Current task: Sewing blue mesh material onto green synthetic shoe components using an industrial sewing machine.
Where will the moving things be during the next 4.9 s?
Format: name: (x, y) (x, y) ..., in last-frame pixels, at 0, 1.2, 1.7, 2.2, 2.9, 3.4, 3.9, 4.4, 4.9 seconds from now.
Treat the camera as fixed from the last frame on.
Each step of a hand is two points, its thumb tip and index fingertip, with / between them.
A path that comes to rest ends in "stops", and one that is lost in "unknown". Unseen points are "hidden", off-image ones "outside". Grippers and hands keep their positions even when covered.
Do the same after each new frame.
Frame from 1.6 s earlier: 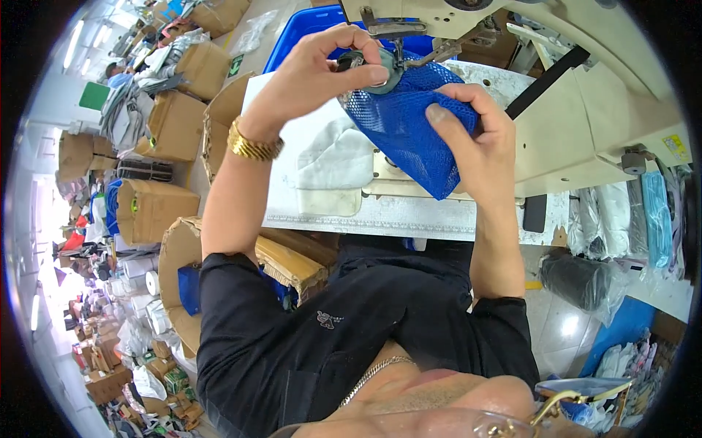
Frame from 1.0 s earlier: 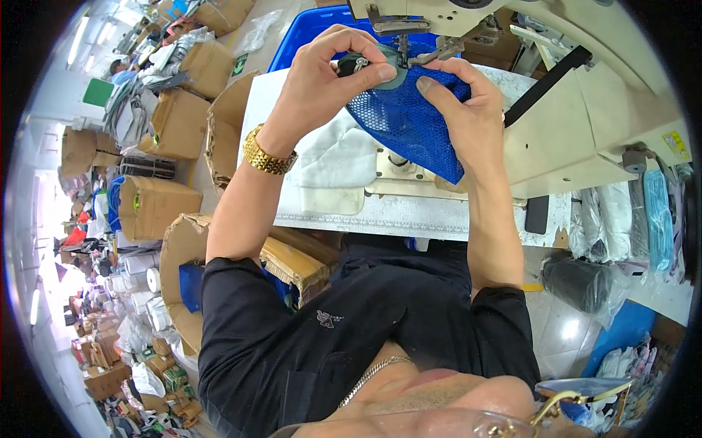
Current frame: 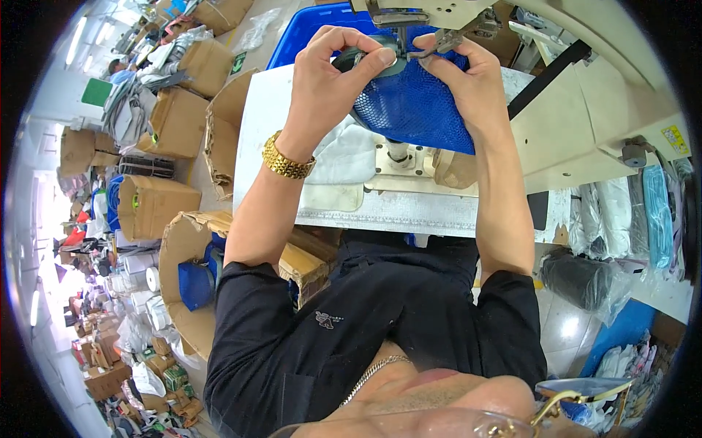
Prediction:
blue mesh piece with green trim: (410, 99) (413, 80) (413, 72) (422, 75) (426, 70) (429, 69) (435, 68) (452, 83) (458, 95)
left hand: (390, 58)/(375, 53) (387, 52)/(367, 60) (386, 58)/(367, 67) (373, 100)/(395, 85) (379, 91)/(397, 75) (383, 92)/(395, 75) (390, 85)/(395, 64) (393, 87)/(395, 66) (389, 88)/(395, 71)
right hand: (424, 61)/(419, 45) (407, 36)/(404, 27) (427, 138)/(393, 146) (453, 126)/(423, 107) (454, 116)/(429, 98) (450, 112)/(424, 95) (470, 102)/(448, 92) (466, 127)/(441, 108) (455, 146)/(434, 127)

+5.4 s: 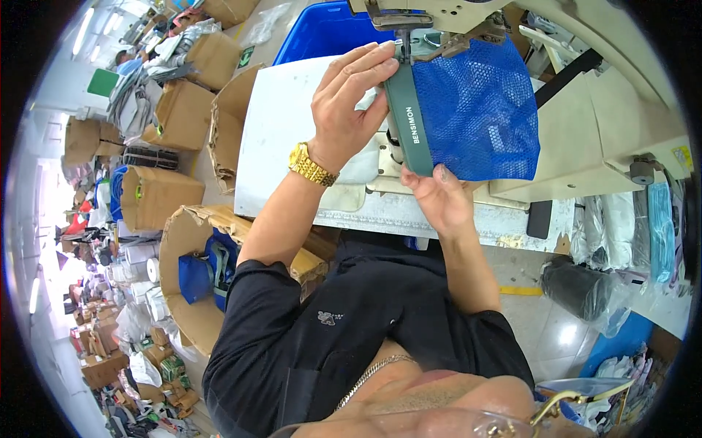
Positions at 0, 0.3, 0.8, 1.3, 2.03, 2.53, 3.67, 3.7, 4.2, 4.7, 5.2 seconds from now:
blue mesh piece with green trim: (463, 112) (459, 112) (458, 115) (459, 116) (463, 110) (460, 104) (456, 97) (457, 96) (444, 108) (442, 113) (430, 124)
left hand: (384, 83)/(395, 63) (395, 94)/(399, 77) (393, 93)/(399, 75) (392, 92)/(401, 74) (397, 91)/(398, 69) (396, 89)/(397, 66) (395, 90)/(402, 68) (395, 89)/(403, 66) (398, 98)/(405, 84) (393, 88)/(407, 75) (396, 93)/(400, 70)
right hand: (437, 170)/(427, 143) (463, 183)/(436, 164) (485, 174)/(496, 150) (483, 177)/(493, 153) (483, 170)/(493, 146) (485, 157)/(495, 133) (484, 131)/(517, 92) (478, 132)/(507, 93) (466, 107)/(463, 90) (441, 95)/(442, 75) (431, 97)/(425, 67)

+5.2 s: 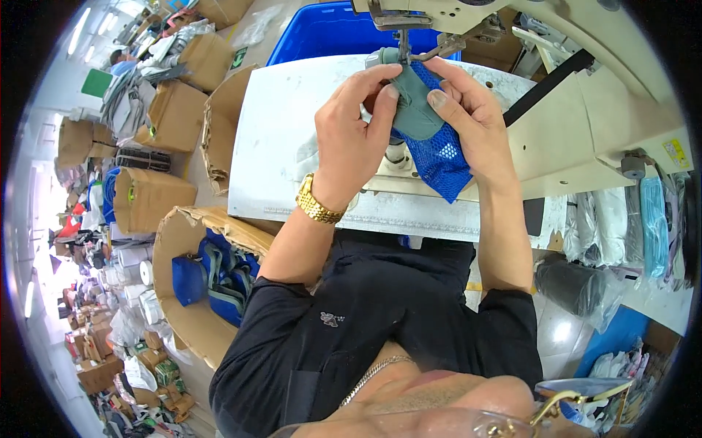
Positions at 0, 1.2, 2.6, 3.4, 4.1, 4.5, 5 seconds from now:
blue mesh piece with green trim: (426, 123) (374, 133) (374, 124) (372, 116) (389, 113) (393, 108) (403, 101)
left hand: (393, 92)/(396, 70) (392, 76)/(382, 47) (388, 75)/(375, 45) (389, 69)/(401, 43) (388, 63)/(399, 42) (385, 63)/(396, 44) (391, 67)/(384, 46)
right hand: (427, 96)/(420, 67) (392, 129)/(423, 65) (411, 89)/(410, 72) (391, 104)/(405, 84) (400, 98)/(419, 57) (404, 91)/(419, 53) (425, 76)/(428, 59)

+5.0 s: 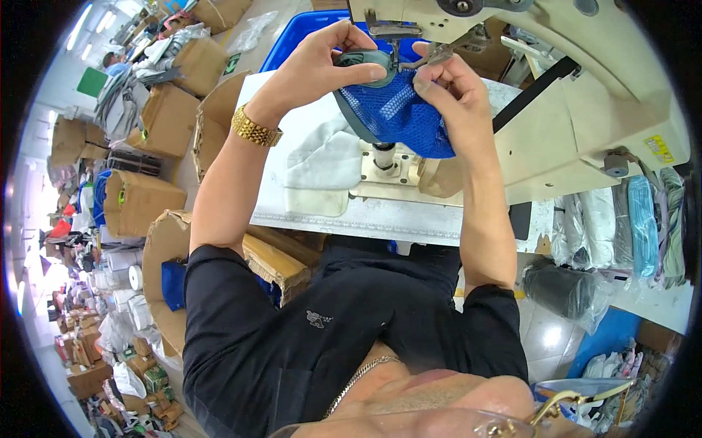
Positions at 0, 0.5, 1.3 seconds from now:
right hand: (414, 84)/(417, 67) (405, 93)/(414, 84) (417, 87)/(414, 74)

